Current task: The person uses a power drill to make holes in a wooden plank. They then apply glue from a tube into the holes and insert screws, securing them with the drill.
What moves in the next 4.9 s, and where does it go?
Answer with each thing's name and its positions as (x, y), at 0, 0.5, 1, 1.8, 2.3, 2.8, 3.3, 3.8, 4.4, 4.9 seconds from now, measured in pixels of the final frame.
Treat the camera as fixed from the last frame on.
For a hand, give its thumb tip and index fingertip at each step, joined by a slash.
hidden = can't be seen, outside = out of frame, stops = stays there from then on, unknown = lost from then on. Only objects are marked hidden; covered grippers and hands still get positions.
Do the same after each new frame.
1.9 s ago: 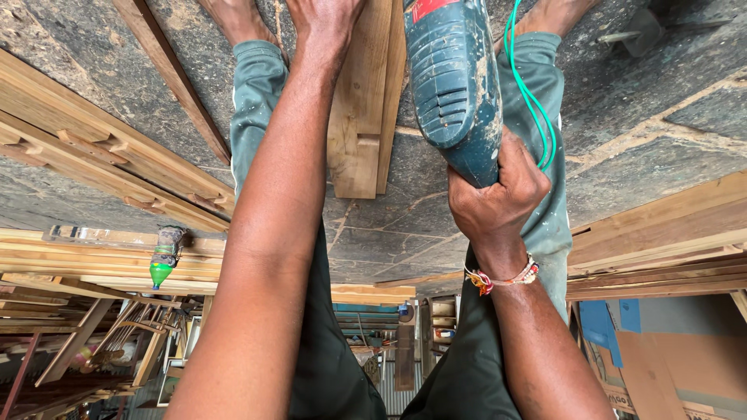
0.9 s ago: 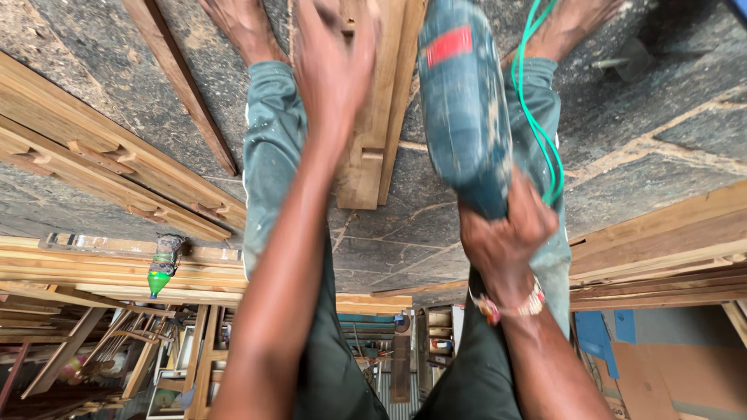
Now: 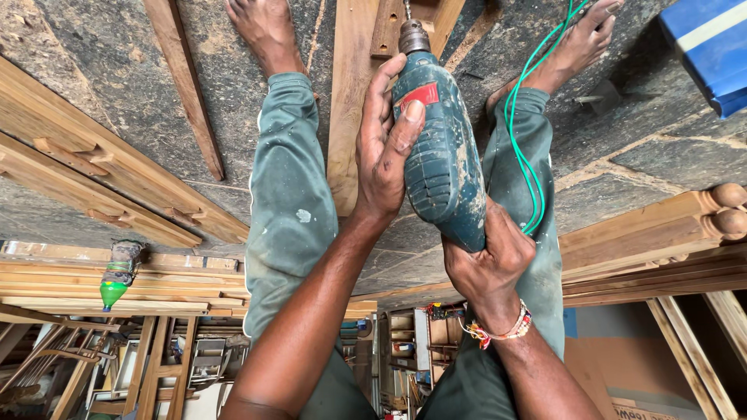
teal corded power drill: (439, 146) (431, 136) (419, 122) (403, 135) (405, 129) (403, 128) (409, 125) (422, 148) (520, 140) outside
left hand: (413, 111)/(398, 59) (473, 197)/(462, 116) (463, 173)/(454, 128) (446, 155)/(442, 107) (459, 158)/(450, 109) (455, 165)/(445, 117) (341, 13)/(360, 10) outside outside unknown
right hand: (450, 213)/(470, 187) (450, 214)/(460, 194) (447, 206)/(459, 196) (441, 186)/(470, 170) (440, 193)/(467, 181) (434, 195)/(453, 190) (436, 204)/(446, 197) (436, 225)/(451, 204) (475, 217)/(502, 172) (502, 94)/(558, 29)

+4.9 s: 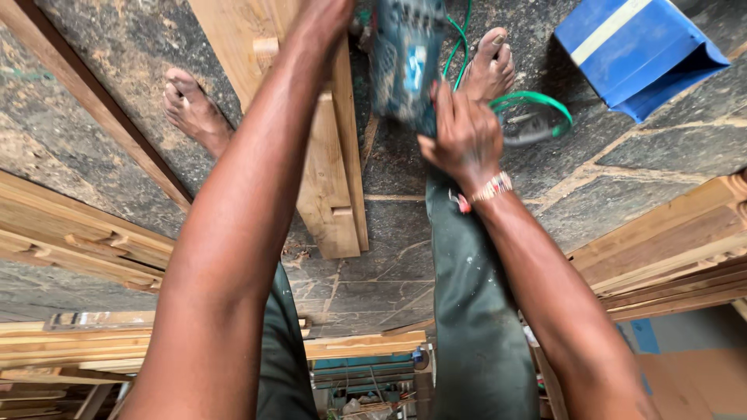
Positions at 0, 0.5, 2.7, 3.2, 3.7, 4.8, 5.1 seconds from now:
teal corded power drill: (406, 61) outside outside stops
small wooden block with holes: (266, 51) (266, 51) (266, 51) (266, 51) (266, 51) (270, 100) (255, 171)
white plastic glue jar: hidden hidden (722, 12) (504, 129) (479, 160) stops
right hand: (424, 137)/(445, 78) (407, 40)/outside (598, 100)/outside (478, 148)/(575, 137) (474, 170)/(539, 126) (427, 236)/(441, 184) (306, 260)/(256, 171)

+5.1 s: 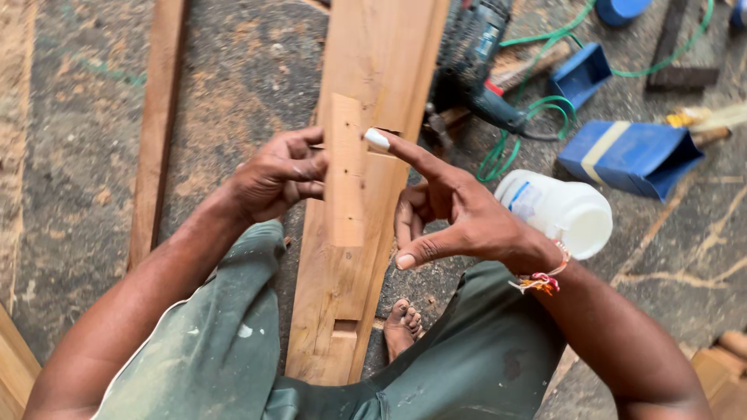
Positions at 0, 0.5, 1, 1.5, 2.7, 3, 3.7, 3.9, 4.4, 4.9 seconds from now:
small wooden block with holes: (345, 170) (334, 152) (357, 186) (363, 192) (340, 130) (322, 109) (295, 116) (280, 119) (216, 153) (227, 153)
left hand: (322, 156)/(350, 131) (299, 146)/(333, 109) (327, 174)/(366, 139) (328, 182)/(370, 142) (308, 128)/(340, 85) (293, 106)/(321, 75) (278, 122)/(291, 88) (266, 122)/(278, 88) (193, 146)/(198, 114) (207, 149)/(208, 114)
right hand: (402, 265)/(375, 139) (368, 285)/(345, 166) (382, 248)/(367, 145) (394, 243)/(374, 137) (383, 251)/(369, 202) (420, 262)/(407, 220) (564, 283)/(588, 257) (523, 293)/(558, 279) (415, 188)/(432, 153) (403, 129)/(391, 98)

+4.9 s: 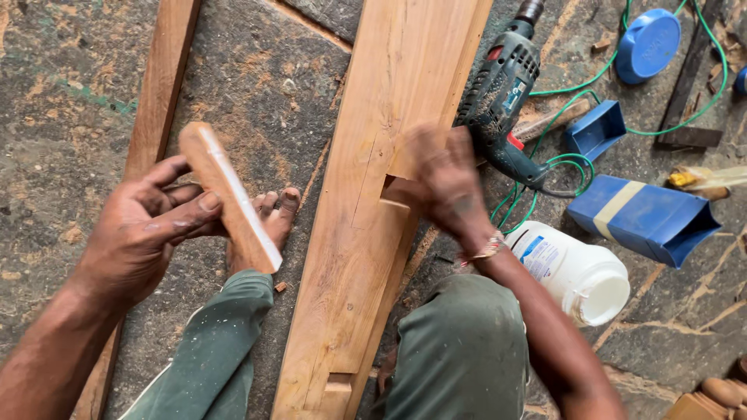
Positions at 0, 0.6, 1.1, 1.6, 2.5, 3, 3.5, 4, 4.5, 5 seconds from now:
teal corded power drill: (502, 91) (498, 94) (607, 202) (477, 391) (469, 346) (541, 250) (539, 216) (544, 207) (536, 210) (502, 227)
small wooden block with holes: (231, 198) (324, 162) (357, 157) (384, 191) (391, 203) (404, 172) (402, 158) (406, 155) (406, 157) (398, 166)
left hand: (212, 201)/(213, 154) (322, 167)/(327, 141) (361, 200)/(333, 177) (389, 222)/(364, 205) (370, 227)/(365, 218) (391, 205)/(391, 193) (399, 193)/(394, 181) (408, 189)/(402, 180) (406, 190)/(403, 182) (395, 194)/(386, 183)
right hand: (417, 171)/(412, 144) (511, 169)/(525, 130) (623, 325)/(681, 259) outside outside/(559, 399) outside/(595, 365) (608, 395)/(596, 360) (607, 381)/(608, 368) (598, 368)/(596, 341) (529, 328)/(560, 337)

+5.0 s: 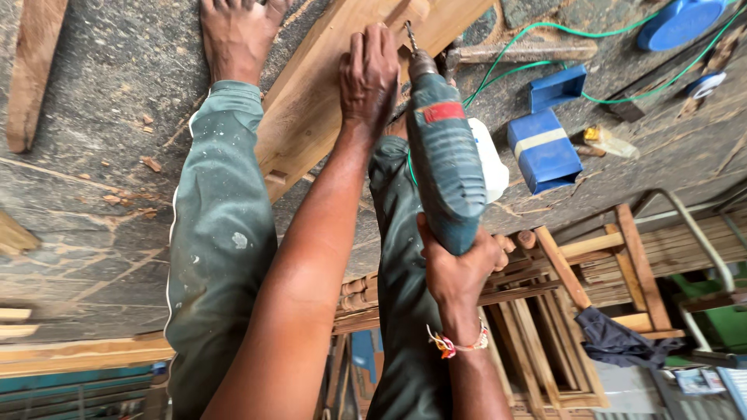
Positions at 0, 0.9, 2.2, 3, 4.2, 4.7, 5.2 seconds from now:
teal corded power drill: (446, 157) (431, 147) (418, 136) (421, 134) (351, 188) (342, 188) (338, 212)
small wooden block with holes: (399, 21) (410, 35) (410, 35) (410, 35) (332, 61) (332, 65) (365, 78)
left hand: (382, 46)/(379, 29) (469, 192)/(466, 172) (457, 173)/(450, 152) (459, 169)/(452, 146) (331, 61)/(304, 28) (324, 57)/(303, 29) (377, 116)/(382, 107)
right hand: (422, 218)/(434, 227) (422, 219)/(426, 204) (414, 207)/(427, 198) (412, 205)/(430, 194) (344, 240)/(360, 230) (336, 243)/(347, 232) (328, 249)/(350, 228)

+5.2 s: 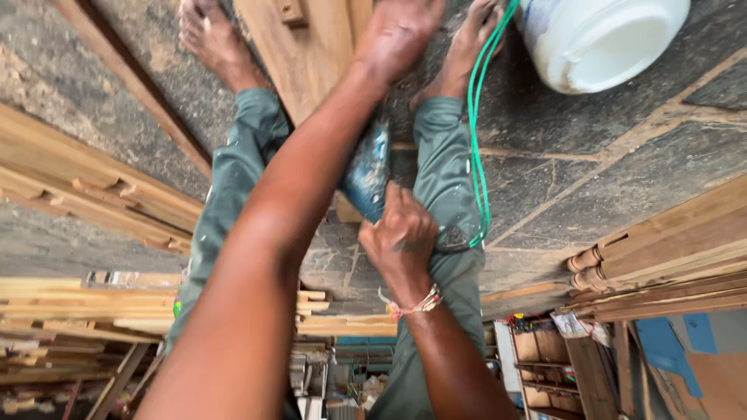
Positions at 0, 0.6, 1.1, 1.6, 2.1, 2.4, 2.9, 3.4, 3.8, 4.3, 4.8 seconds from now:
teal corded power drill: (369, 169) (376, 142) (370, 213) (372, 212) (363, 212) (345, 193) (321, 162) (318, 154) (311, 144) (307, 136) (311, 122)
small metal screw: hidden hidden (285, 65) (254, 53) (262, 49) (310, 50) (308, 25) (271, 8) stops
left hand: (425, 25)/(424, 10) (289, 105)/(294, 100) (276, 73)/(285, 55) (261, 57)/(274, 49) (272, 58)/(286, 51) (303, 50)/(316, 42) (304, 24)/(315, 23) (262, 34)/(284, 45) (324, 164)/(328, 148) (313, 154)/(317, 140) (312, 129)/(319, 121)
right hand: (373, 216)/(390, 184) (394, 209)/(409, 177) (408, 267)/(414, 242) (404, 266)/(413, 242) (396, 274)/(405, 244) (374, 261)/(385, 231) (348, 234)/(356, 205) (354, 231)/(355, 201) (349, 220)/(362, 209) (354, 209)/(362, 200) (358, 200)/(368, 186)

